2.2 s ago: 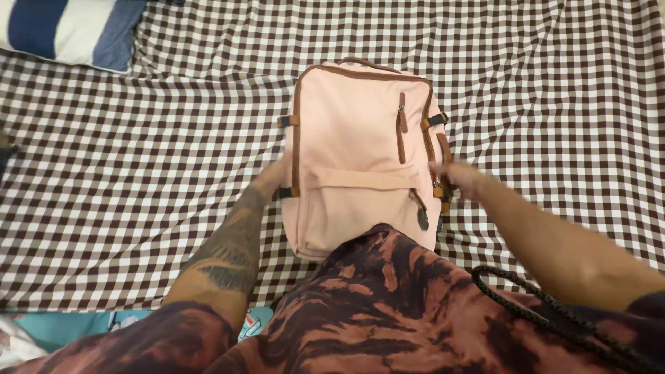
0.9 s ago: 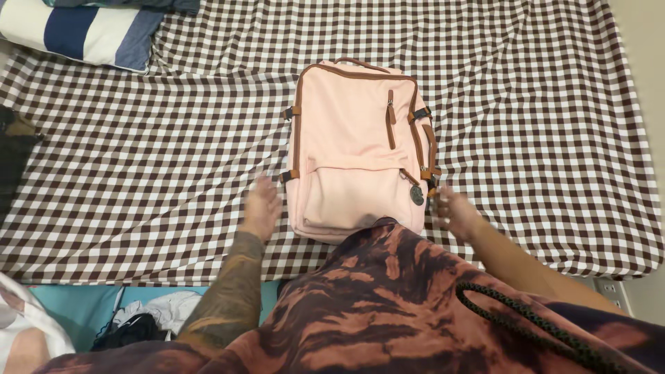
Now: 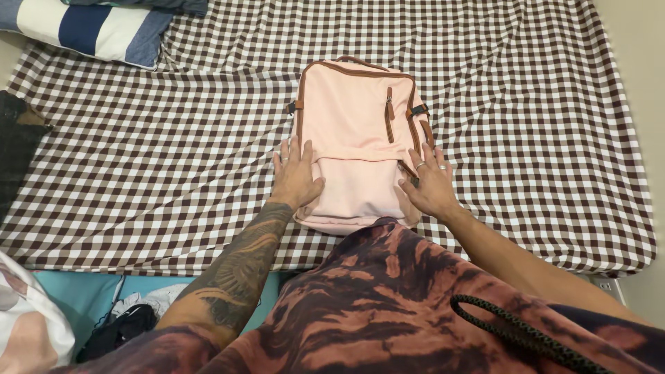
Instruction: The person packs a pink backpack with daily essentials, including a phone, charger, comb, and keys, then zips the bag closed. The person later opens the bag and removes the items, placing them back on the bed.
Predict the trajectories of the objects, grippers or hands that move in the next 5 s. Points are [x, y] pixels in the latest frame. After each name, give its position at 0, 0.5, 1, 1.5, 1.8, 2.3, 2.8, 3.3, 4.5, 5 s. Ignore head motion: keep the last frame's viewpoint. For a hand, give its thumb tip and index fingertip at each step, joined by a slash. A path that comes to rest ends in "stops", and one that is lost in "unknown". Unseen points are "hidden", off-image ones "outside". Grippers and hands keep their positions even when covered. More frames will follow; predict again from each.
pink backpack: [359, 145] [359, 145] [353, 146] [344, 141] [338, 140] [328, 147] [334, 145] [341, 151] [362, 174] [341, 162]
left hand: [322, 181]/[308, 143] [402, 182]/[400, 179] [432, 188]/[431, 182] [431, 188]/[427, 187] [427, 165]/[446, 143] [404, 118]/[400, 113] [408, 105]/[402, 104] [338, 88]/[323, 79] [268, 204]/[282, 209] [270, 194]/[265, 211]
right hand: [401, 184]/[413, 152] [457, 212]/[453, 208] [432, 202]/[432, 202] [437, 195]/[440, 196] [412, 171]/[422, 173] [444, 116]/[442, 115] [430, 193]/[437, 183] [421, 207]/[425, 192] [289, 136]/[292, 121] [295, 129]/[297, 122]

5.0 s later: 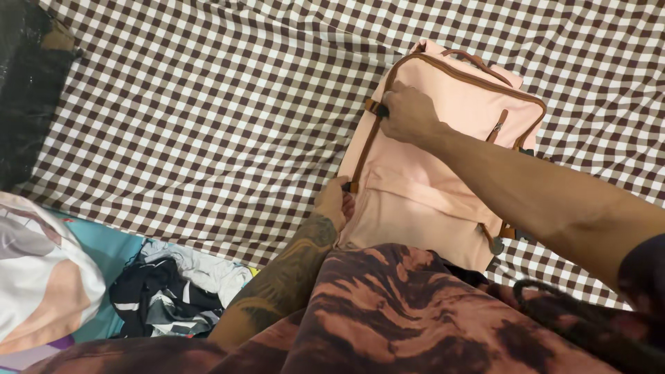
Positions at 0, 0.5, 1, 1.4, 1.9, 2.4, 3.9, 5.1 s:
pink backpack: [436, 161] [432, 162] [437, 149] [437, 150] [433, 165] [416, 154] [433, 168] [440, 142]
left hand: [343, 177]/[337, 194] [351, 179]/[354, 185] [362, 157]/[354, 167] [361, 172]/[351, 171] [376, 162]/[367, 149] [496, 139]/[522, 110] [346, 71]/[344, 71] [408, 164]/[415, 150]
right hand: [389, 116]/[391, 108] [436, 114]/[458, 92] [505, 205]/[521, 197] [504, 198]/[520, 190] [522, 178]/[523, 175] [491, 185]/[492, 176] [566, 93]/[577, 94] [445, 172]/[441, 156]

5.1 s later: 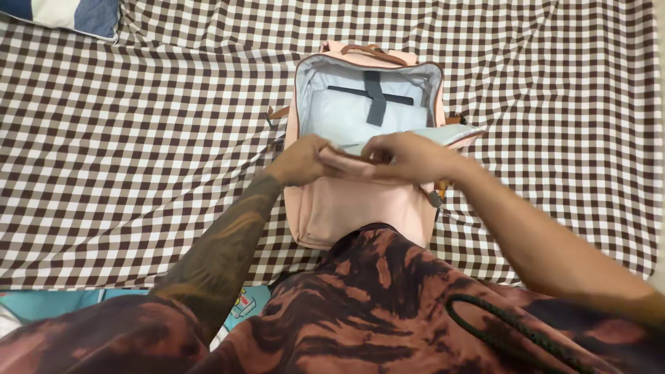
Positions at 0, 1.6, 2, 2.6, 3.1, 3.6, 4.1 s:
pink backpack: [366, 148] [373, 165] [371, 171] [379, 171] [385, 173] [392, 157] [396, 147]
black laptop: [366, 95] [366, 95] [366, 95] [378, 126] [395, 128] [414, 83] [417, 76]
left hand: [342, 174]/[346, 159] [369, 169]/[361, 111] [369, 166]/[357, 110] [381, 193]/[378, 169] [387, 182]/[389, 154] [392, 174]/[388, 127] [312, 18]/[354, 48]
right hand: [374, 176]/[371, 161] [393, 125]/[396, 125] [427, 17]/[435, 23] [383, 152]/[383, 146] [391, 143]/[393, 120] [418, 87]/[417, 55] [410, 84]/[418, 49]

